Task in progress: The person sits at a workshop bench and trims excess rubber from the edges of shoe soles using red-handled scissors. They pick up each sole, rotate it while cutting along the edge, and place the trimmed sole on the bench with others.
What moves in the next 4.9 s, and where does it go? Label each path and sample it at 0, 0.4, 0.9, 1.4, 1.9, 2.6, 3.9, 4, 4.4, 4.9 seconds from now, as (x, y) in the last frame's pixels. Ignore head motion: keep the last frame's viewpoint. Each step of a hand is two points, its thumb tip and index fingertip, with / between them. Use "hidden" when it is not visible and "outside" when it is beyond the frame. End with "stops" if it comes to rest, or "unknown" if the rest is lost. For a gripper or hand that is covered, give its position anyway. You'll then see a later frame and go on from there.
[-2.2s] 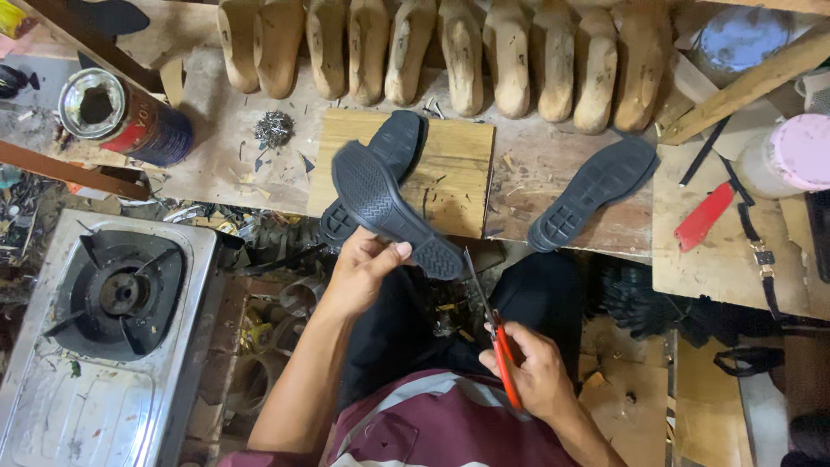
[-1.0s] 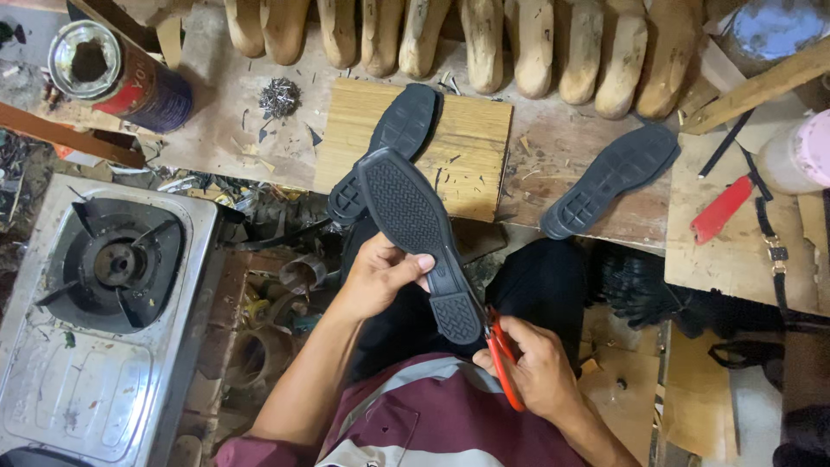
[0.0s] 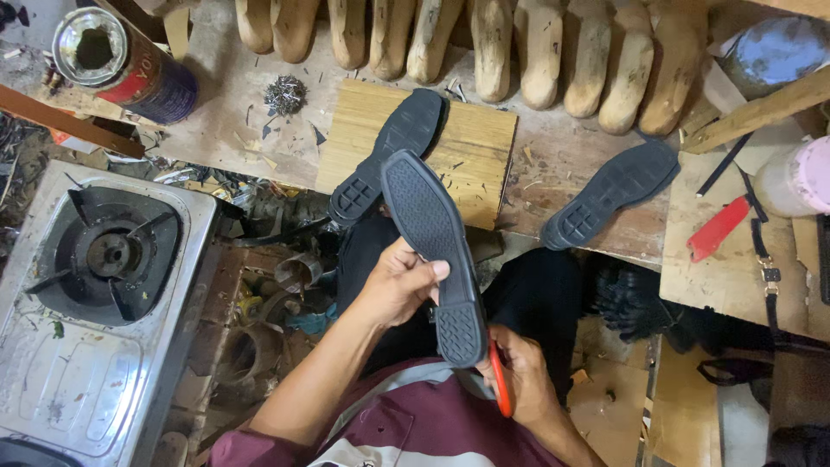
red-handled scissors: (494, 350) (500, 350) (500, 320) (502, 322) (503, 318) (507, 315) (505, 322) (508, 325) (512, 321) (503, 336)
black rubber shoe sole: (440, 256) (452, 268) (462, 279) (453, 270) (459, 278) (442, 261) (423, 283) (423, 283) (419, 270) (426, 274)
left hand: (445, 267)/(450, 245) (451, 279)/(457, 255) (457, 296)/(467, 276) (435, 267)/(449, 248) (444, 268)/(455, 257) (426, 252)/(440, 242) (413, 275)/(430, 264) (412, 276)/(429, 265) (406, 259)/(420, 242) (415, 264)/(430, 247)
right hand: (472, 355)/(473, 343) (485, 350)/(482, 345) (489, 334)/(491, 338) (488, 341)/(485, 326) (485, 331)/(489, 319) (493, 339)/(493, 318) (494, 361)/(516, 328) (498, 356)/(519, 331) (505, 351)/(519, 331) (511, 369)/(493, 354)

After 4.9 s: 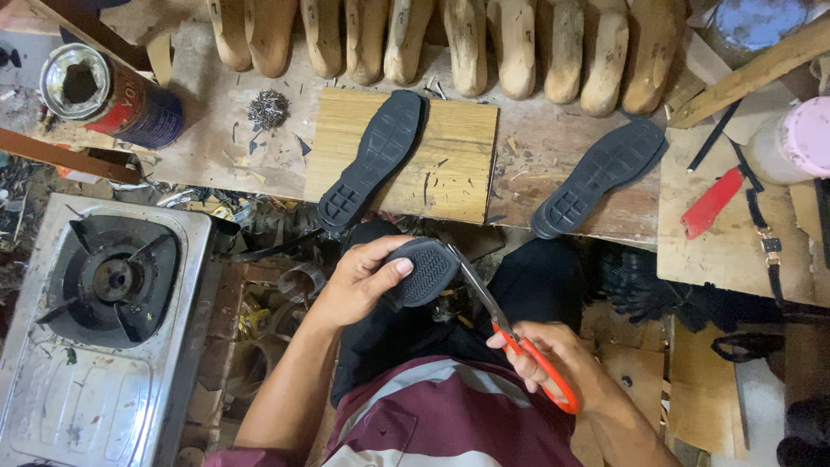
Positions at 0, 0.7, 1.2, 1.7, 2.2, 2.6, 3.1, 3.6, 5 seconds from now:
red-handled scissors: (504, 330) (524, 283) (534, 276) (498, 314) (498, 321) (508, 314) (494, 328) (494, 328) (479, 304)
black rubber shoe sole: (421, 274) (475, 325) (440, 247) (386, 220) (388, 227) (435, 251) (407, 251) (410, 260) (436, 291)
left hand: (409, 264)/(423, 246) (465, 315)/(479, 289) (431, 269)/(433, 234) (395, 247)/(379, 211) (396, 259)/(385, 225) (435, 293)/(432, 247) (408, 262)/(398, 225) (410, 271)/(404, 231) (423, 286)/(432, 256)
right hand: (514, 362)/(497, 348) (502, 324)/(505, 306) (496, 319)/(509, 295) (480, 347)/(502, 311) (483, 350)/(506, 336) (483, 336)/(494, 322) (479, 359)/(499, 335) (480, 359)/(505, 343) (459, 340)/(485, 302)

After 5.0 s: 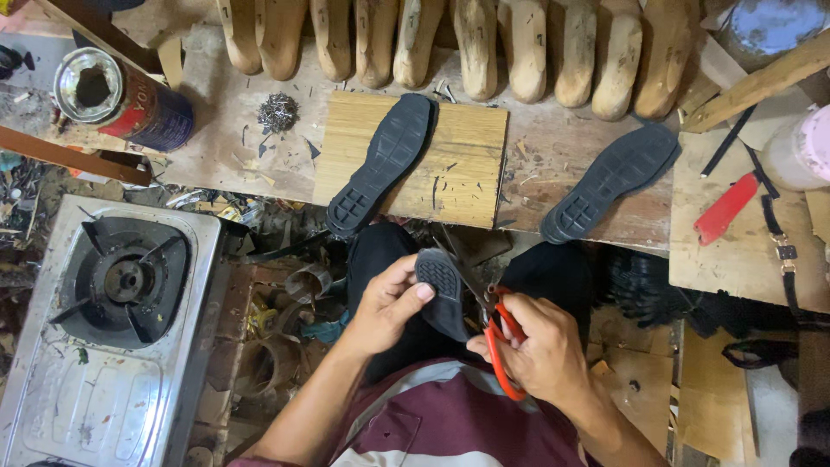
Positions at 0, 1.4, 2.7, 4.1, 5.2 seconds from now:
red-handled scissors: (488, 309) (510, 339) (476, 309) (508, 318) (512, 308)
black rubber shoe sole: (444, 294) (418, 305) (433, 290) (403, 325) (406, 319)
left hand: (431, 290)/(440, 259) (415, 317)/(425, 290) (404, 268)/(438, 245) (416, 283)/(434, 296) (427, 298)/(436, 298)
right hand: (467, 345)/(494, 307) (510, 383)/(530, 344) (458, 337)/(487, 306) (506, 354)/(529, 315) (504, 342)/(527, 310)

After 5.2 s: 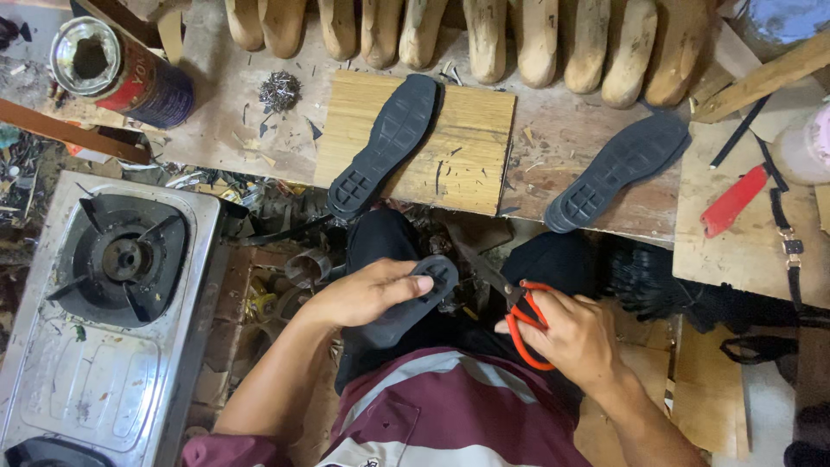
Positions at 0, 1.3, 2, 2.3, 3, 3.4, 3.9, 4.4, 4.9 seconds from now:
red-handled scissors: (512, 297) (480, 317) (478, 317) (479, 314) (492, 299) (497, 311) (491, 320) (491, 324) (493, 327)
black rubber shoe sole: (406, 305) (608, 161) (615, 168) stops
black rubber shoe sole: (384, 145) (384, 145) (384, 145) (391, 143) (430, 178) (407, 192) (407, 212) (411, 217) (425, 230)
left hand: (427, 284)/(436, 285) (571, 190)/(570, 164) (550, 222)/(544, 173) (390, 180)/(376, 151) (419, 215)/(435, 203) (415, 225)/(418, 196) (414, 243)/(414, 210) (418, 246)/(417, 217) (425, 255)/(430, 223)
right hand: (503, 330)/(528, 299) (465, 303)/(483, 301) (466, 305)/(484, 305) (464, 306)/(488, 308) (479, 313)/(490, 312) (485, 336)/(496, 317) (477, 346)/(496, 322) (478, 351)/(499, 332) (480, 352)/(487, 335)

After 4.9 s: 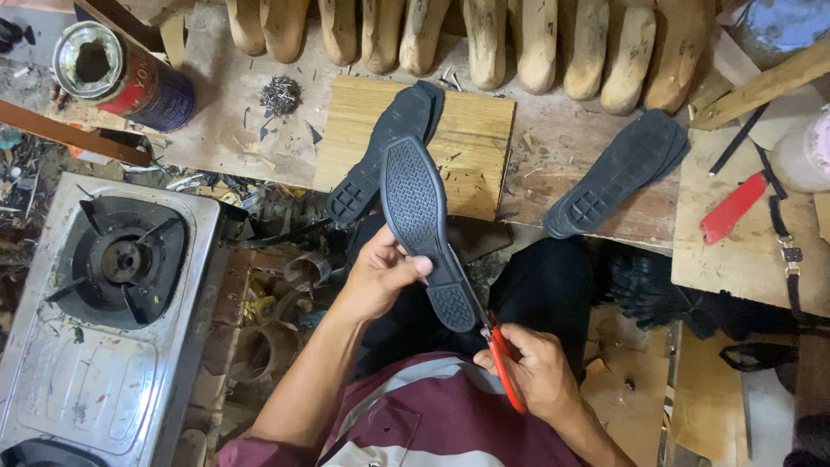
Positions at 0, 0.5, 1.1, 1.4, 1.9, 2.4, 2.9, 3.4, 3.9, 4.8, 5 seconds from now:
red-handled scissors: (492, 332) (496, 342) (506, 351) (508, 341) (508, 320) (500, 314) (496, 310) (488, 312) (493, 311) (502, 329) (504, 336)
black rubber shoe sole: (424, 235) (431, 248) (447, 261) (452, 267) (464, 279) (457, 269) (451, 280) (446, 284) (428, 263) (415, 291) (414, 294)
left hand: (424, 260)/(429, 228) (432, 258)/(432, 232) (450, 268)/(452, 240) (452, 275)/(457, 245) (458, 293)/(464, 265) (448, 269)/(457, 240) (442, 277)/(453, 253) (437, 284)/(448, 256) (414, 261)/(427, 250) (410, 285)/(421, 283) (408, 291)/(421, 285)
right hand: (479, 357)/(486, 341) (480, 358)/(481, 339) (486, 347)/(482, 344) (496, 346)/(487, 346) (494, 332)/(493, 327) (482, 331)/(493, 321) (476, 332)/(494, 310) (470, 336)/(495, 322) (478, 337)/(494, 326) (488, 363)/(512, 331) (493, 369)/(515, 343)

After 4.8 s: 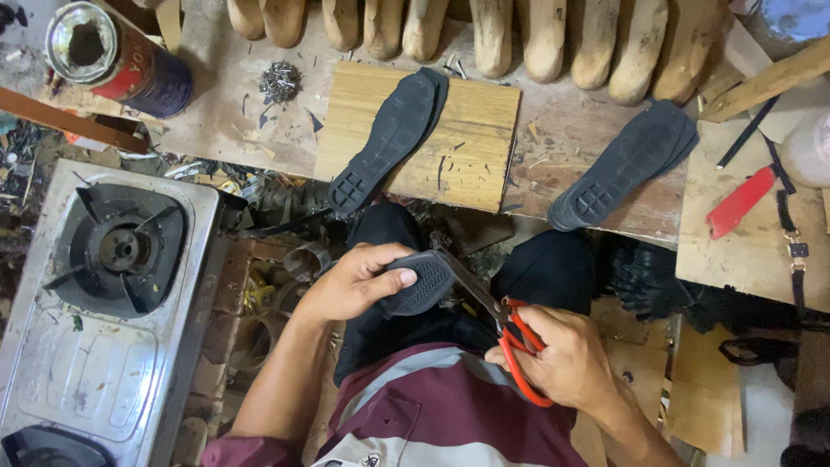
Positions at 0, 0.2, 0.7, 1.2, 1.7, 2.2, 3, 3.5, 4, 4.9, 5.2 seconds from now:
red-handled scissors: (503, 322) (505, 328) (507, 322) (500, 328) (502, 327) (507, 327) (507, 324) (504, 328) (507, 331) (569, 267) (533, 274)
black rubber shoe sole: (416, 283) (416, 286) (410, 269) (414, 277) (418, 276) (413, 281) (410, 285) (415, 293) (416, 300) (496, 264) (433, 221)
left hand: (411, 277)/(422, 274) (409, 282)/(422, 276) (398, 266)/(411, 258) (404, 274)/(418, 269) (409, 274)/(421, 267) (406, 278)/(418, 272) (402, 281)/(414, 277) (408, 289)/(418, 284) (409, 298)/(419, 293) (440, 305)/(481, 300) (420, 267)/(428, 225)
right hand: (489, 355)/(513, 324) (494, 361)/(516, 335) (499, 360)/(517, 339) (489, 358)/(503, 334) (491, 362)/(507, 343) (494, 363)/(514, 337) (501, 359)/(515, 326) (496, 365)/(512, 330) (499, 368)/(518, 337) (513, 297)/(503, 298) (498, 306)/(497, 298)

